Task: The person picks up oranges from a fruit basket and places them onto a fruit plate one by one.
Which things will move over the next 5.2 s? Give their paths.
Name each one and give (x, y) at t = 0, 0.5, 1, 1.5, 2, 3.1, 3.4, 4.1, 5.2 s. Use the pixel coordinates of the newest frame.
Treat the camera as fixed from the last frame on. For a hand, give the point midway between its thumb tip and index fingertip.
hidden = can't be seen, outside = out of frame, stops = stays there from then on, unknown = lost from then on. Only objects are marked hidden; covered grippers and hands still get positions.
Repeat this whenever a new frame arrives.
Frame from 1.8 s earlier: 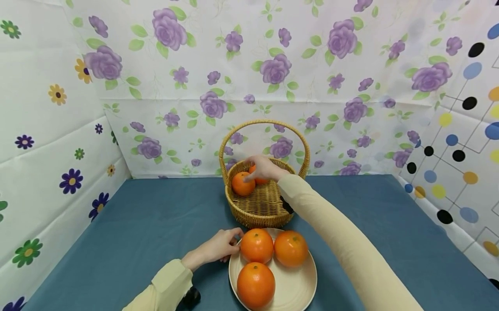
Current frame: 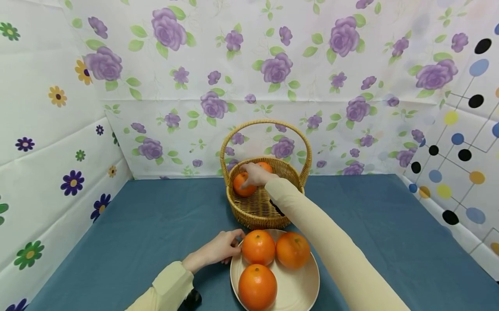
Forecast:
orange: (245, 184) (245, 184) (245, 184) (245, 185) (245, 186) (246, 181) (247, 179) (246, 180) (252, 192)
right hand: (237, 177) (236, 179) (236, 179) (237, 181) (237, 182) (238, 179) (239, 177) (239, 177) (246, 190)

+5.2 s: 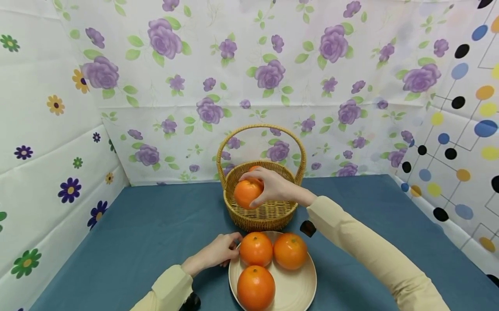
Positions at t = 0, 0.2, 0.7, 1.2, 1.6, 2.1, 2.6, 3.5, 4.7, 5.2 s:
orange: (249, 194) (251, 196) (258, 202) (263, 211) (269, 221) (281, 232) (289, 245) (295, 267) (296, 286) (295, 287)
right hand: (243, 192) (246, 194) (252, 201) (257, 208) (263, 219) (275, 229) (284, 240) (290, 259) (290, 281) (289, 283)

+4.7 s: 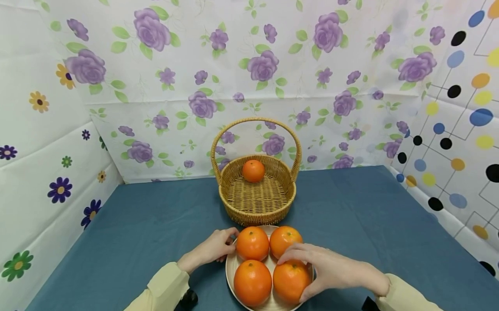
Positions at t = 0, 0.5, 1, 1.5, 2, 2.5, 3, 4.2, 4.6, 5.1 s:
right hand: (285, 276) (285, 278) (288, 270) (285, 259) (285, 229) (282, 202) (271, 183) (261, 153) stops

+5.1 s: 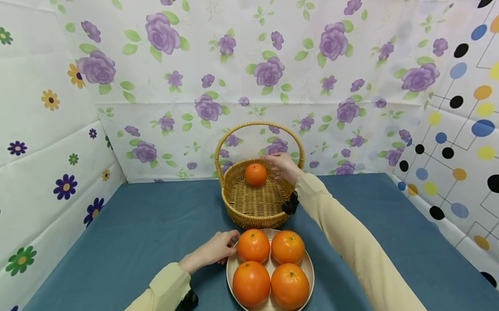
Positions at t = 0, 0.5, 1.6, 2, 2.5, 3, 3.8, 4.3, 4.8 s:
right hand: (261, 157) (259, 158) (254, 166) (253, 167) stops

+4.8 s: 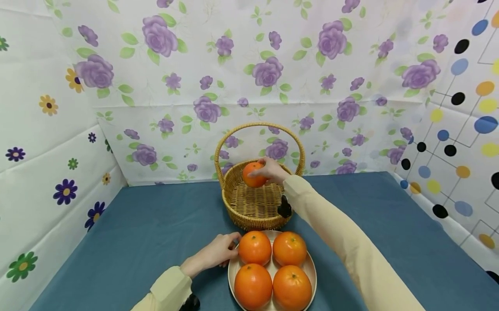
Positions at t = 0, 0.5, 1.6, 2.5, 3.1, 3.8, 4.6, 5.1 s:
orange: (254, 175) (256, 176) (260, 185) (267, 207) (269, 222) (274, 237) (274, 247) (274, 251)
right hand: (250, 170) (253, 171) (258, 177) (264, 197) (266, 212) (270, 226) (270, 235) (269, 240)

